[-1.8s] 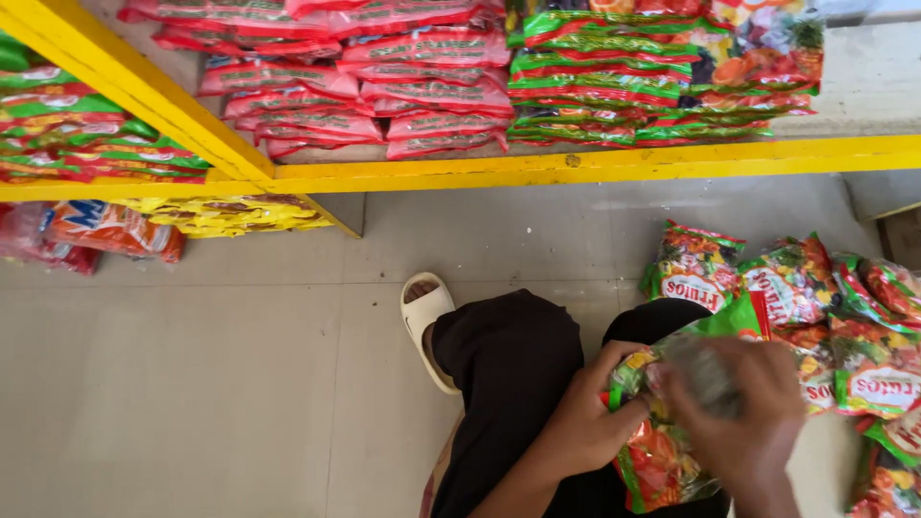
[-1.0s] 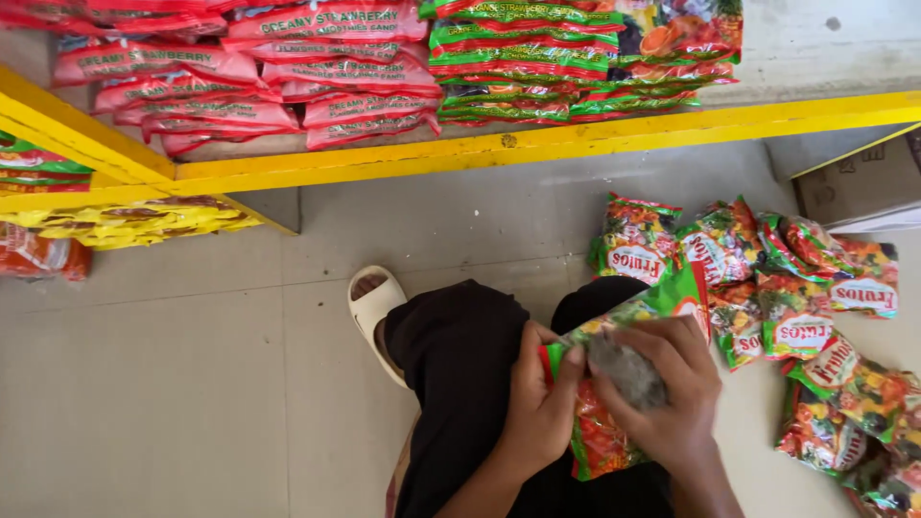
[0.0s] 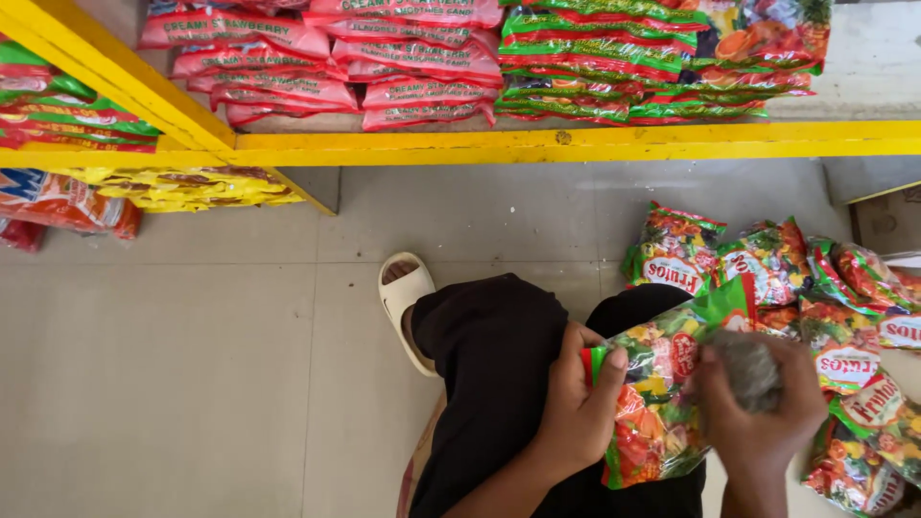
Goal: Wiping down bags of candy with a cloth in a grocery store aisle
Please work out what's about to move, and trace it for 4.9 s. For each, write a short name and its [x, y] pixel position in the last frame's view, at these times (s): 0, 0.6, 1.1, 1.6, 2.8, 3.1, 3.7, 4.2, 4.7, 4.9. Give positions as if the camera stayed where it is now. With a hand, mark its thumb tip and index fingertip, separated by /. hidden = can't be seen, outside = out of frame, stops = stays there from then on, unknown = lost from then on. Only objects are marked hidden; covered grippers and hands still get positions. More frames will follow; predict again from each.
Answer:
Frutos candy bag: [668, 380] [691, 372] [680, 381] [670, 426] [674, 413] [669, 413] [660, 425] [661, 416] [659, 421] [647, 413]
grey cloth: [745, 370] [647, 383] [760, 355] [753, 405] [776, 375] [780, 376] [724, 346] [761, 347] [749, 378] [708, 370]
left hand: [620, 359]/[608, 361] [620, 383]/[619, 353] [643, 385]/[627, 338] [658, 411]/[666, 377] [652, 403]/[650, 370] [655, 400]/[650, 366] [648, 401]/[647, 363] [643, 392]/[638, 367] [643, 391]/[638, 361] [637, 391]/[631, 354]
right hand: [711, 356]/[744, 345] [626, 392]/[641, 345] [743, 344]/[778, 339] [741, 445]/[709, 350] [759, 356]/[793, 339] [775, 358]/[804, 356] [694, 348]/[729, 316] [741, 341]/[780, 317] [748, 421]/[761, 337] [663, 386]/[702, 339]

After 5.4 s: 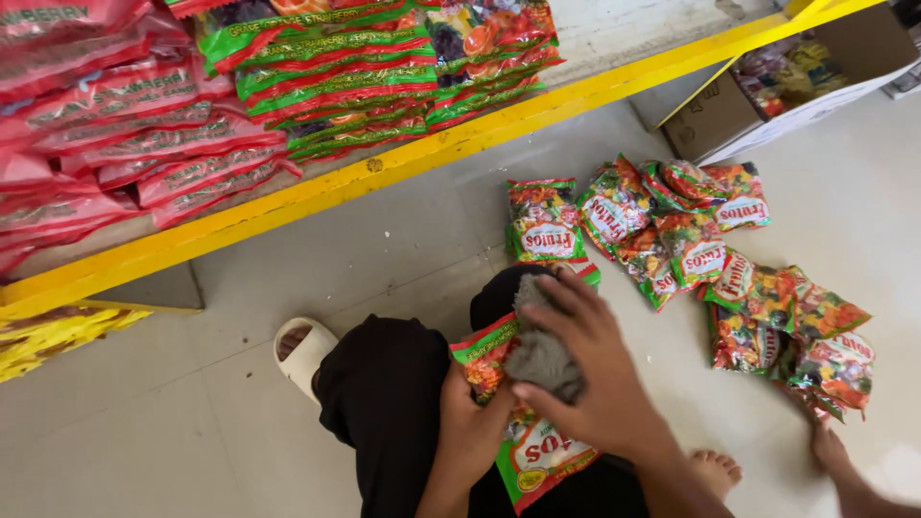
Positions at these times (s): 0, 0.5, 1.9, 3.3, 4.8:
Frutos candy bag: [532, 403] [543, 381] [540, 383] [542, 378] [545, 393]
grey cloth: [544, 353] [584, 414] [583, 411] [585, 409] [611, 275]
right hand: [525, 392]/[528, 318] [560, 428]/[562, 394] [559, 426]/[562, 390] [562, 423]/[564, 390] [591, 286]/[603, 261]

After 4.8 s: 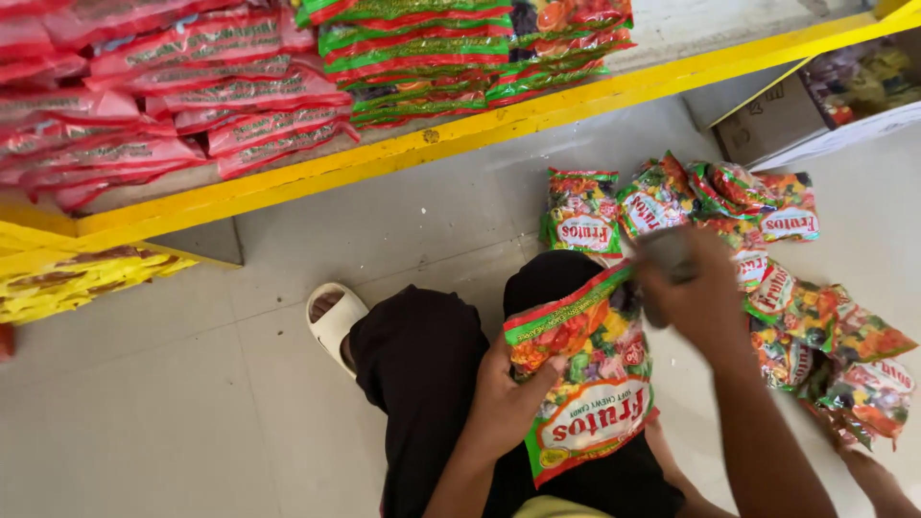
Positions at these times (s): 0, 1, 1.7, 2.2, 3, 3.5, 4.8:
Frutos candy bag: [584, 374] [585, 386] [593, 296] [588, 330] [584, 333] [591, 346] [603, 366]
grey cloth: [662, 263] [600, 354] [556, 355] [609, 258] [610, 261] [767, 309] [517, 371]
left hand: [557, 364]/[551, 338] [568, 383]/[567, 317] [549, 371]/[554, 345] [556, 365]/[549, 344] [560, 363]/[553, 338] [556, 346]/[522, 293] [546, 392]/[537, 340]
right hand: [640, 273]/[654, 249] [585, 385]/[571, 315] [543, 361]/[536, 317] [596, 251]/[602, 223] [599, 246]/[606, 225] [749, 312]/[729, 268] [529, 380]/[509, 351]

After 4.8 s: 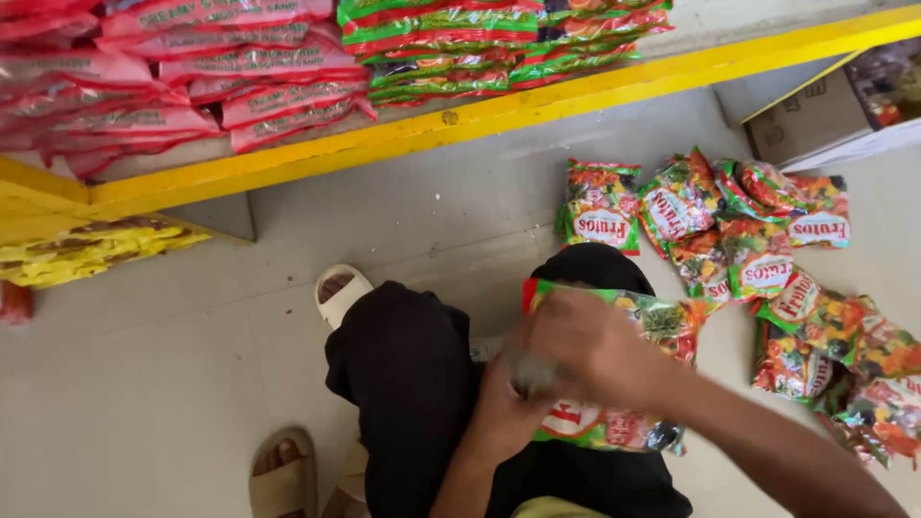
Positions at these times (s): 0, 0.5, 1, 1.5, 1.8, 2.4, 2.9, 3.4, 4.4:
Frutos candy bag: [616, 367] [574, 332] [587, 332] [593, 340] [578, 344] [598, 340] [589, 355] [592, 370] [606, 392]
grey cloth: [530, 367] [634, 390] [702, 414] [526, 383] [536, 314] [529, 404] [690, 243] [618, 382] [595, 303]
left hand: [554, 389]/[549, 335] [530, 339]/[495, 292] [651, 392]/[668, 344] [512, 358]/[518, 326] [519, 350]/[518, 323] [499, 352]/[518, 331] [502, 356]/[508, 322] [544, 317]/[549, 314] [538, 339]/[546, 338]
right hand: [540, 377]/[523, 346] [616, 407]/[618, 374] [669, 429]/[672, 383] [523, 419]/[508, 388] [527, 333]/[521, 291] [538, 409]/[507, 363] [655, 268]/[664, 222] [606, 392]/[588, 346] [598, 310]/[578, 288]

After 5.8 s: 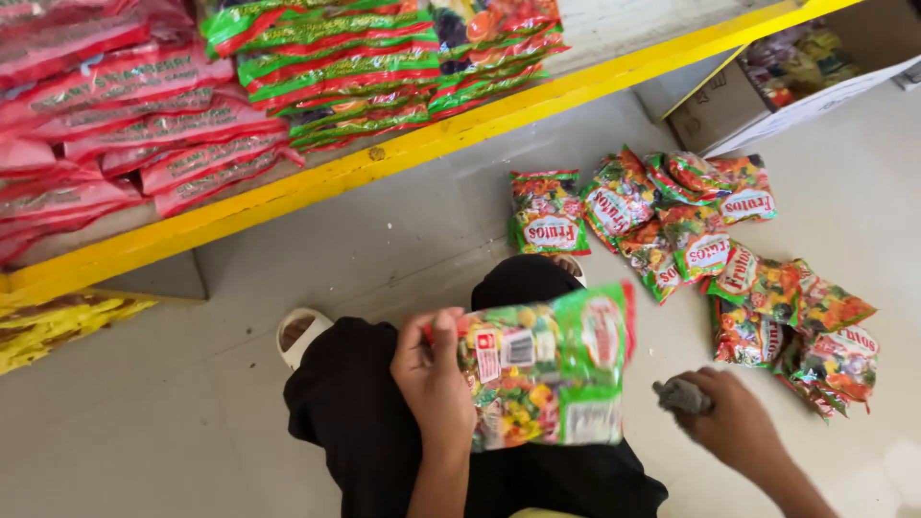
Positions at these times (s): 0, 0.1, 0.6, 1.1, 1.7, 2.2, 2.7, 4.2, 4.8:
Frutos candy bag: [535, 368] [540, 365] [559, 428] [559, 424] [538, 393] [556, 425] [571, 418] [541, 423] [529, 403]
grey cloth: [682, 396] [675, 400] [617, 372] [544, 345] [651, 343] [629, 350] [538, 370] [557, 375] [588, 355]
left hand: [450, 322]/[459, 317] [439, 336]/[450, 331] [525, 395]/[509, 380] [499, 332]/[507, 330] [444, 338]/[454, 343] [528, 369]/[510, 355] [519, 373]/[523, 355] [493, 374]/[493, 366] [468, 361]/[472, 356]
right hand: [678, 411]/[671, 388] [666, 410]/[664, 392] [601, 393]/[586, 353] [550, 363]/[521, 331] [627, 330]/[620, 334] [608, 360]/[597, 342] [550, 389]/[519, 359] [564, 383]/[543, 365] [576, 379]/[559, 349]

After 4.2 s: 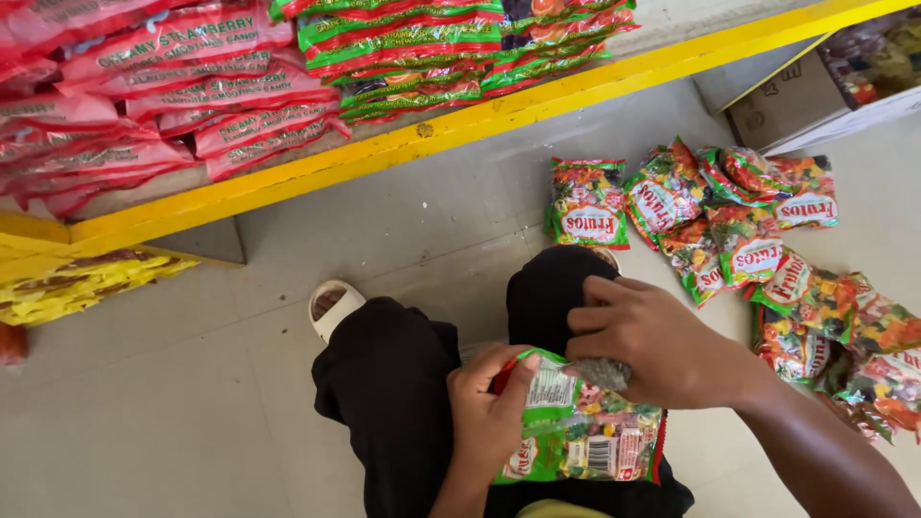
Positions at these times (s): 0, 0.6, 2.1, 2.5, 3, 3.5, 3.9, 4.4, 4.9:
Frutos candy bag: [581, 420] [569, 399] [571, 372] [571, 316] [569, 333] [584, 393] [580, 387] [653, 372] [580, 287]
grey cloth: [602, 373] [633, 355] [658, 354] [756, 354] [682, 283] [618, 324] [711, 290] [745, 318] [632, 380]
left hand: [534, 365]/[535, 357] [508, 349]/[512, 345] [524, 352]/[513, 326] [523, 345]/[514, 318] [534, 361]/[524, 339] [545, 378]/[537, 359] [543, 372]/[534, 359] [580, 401]/[588, 361] [606, 395]/[604, 388]
right hand: [607, 382]/[587, 361] [617, 379]/[603, 347] [632, 349]/[640, 342] [784, 354]/[757, 357] [674, 301]/[676, 256] [603, 344]/[586, 304] [699, 305]/[693, 263] [696, 316]/[705, 288] [617, 397]/[608, 359]

